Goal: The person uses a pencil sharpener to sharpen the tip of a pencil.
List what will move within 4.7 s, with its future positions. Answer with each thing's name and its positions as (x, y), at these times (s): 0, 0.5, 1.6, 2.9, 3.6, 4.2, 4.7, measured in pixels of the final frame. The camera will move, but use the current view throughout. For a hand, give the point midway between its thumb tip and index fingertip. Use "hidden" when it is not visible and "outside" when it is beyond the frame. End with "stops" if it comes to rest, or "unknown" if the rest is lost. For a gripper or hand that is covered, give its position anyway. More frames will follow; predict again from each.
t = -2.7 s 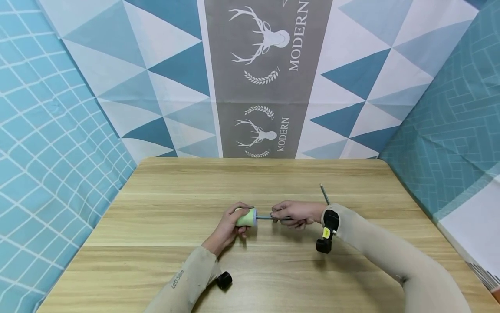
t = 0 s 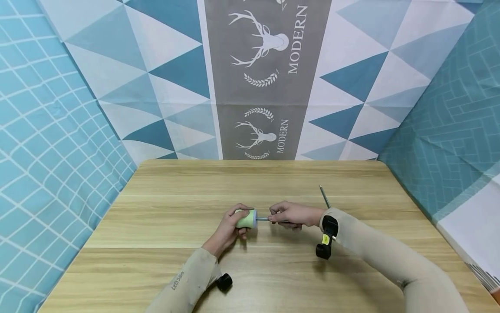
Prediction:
right hand: (270, 223) (271, 222) (276, 217) (274, 222) (274, 224) (274, 213) (271, 220)

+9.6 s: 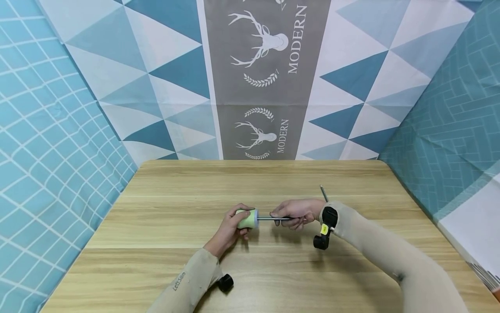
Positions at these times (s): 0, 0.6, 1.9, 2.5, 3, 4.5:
dark green pencil: (278, 219) (278, 216) (278, 219) (279, 220) (286, 218) (341, 198)
right hand: (270, 223) (272, 216) (272, 222) (274, 223) (285, 221) (337, 194)

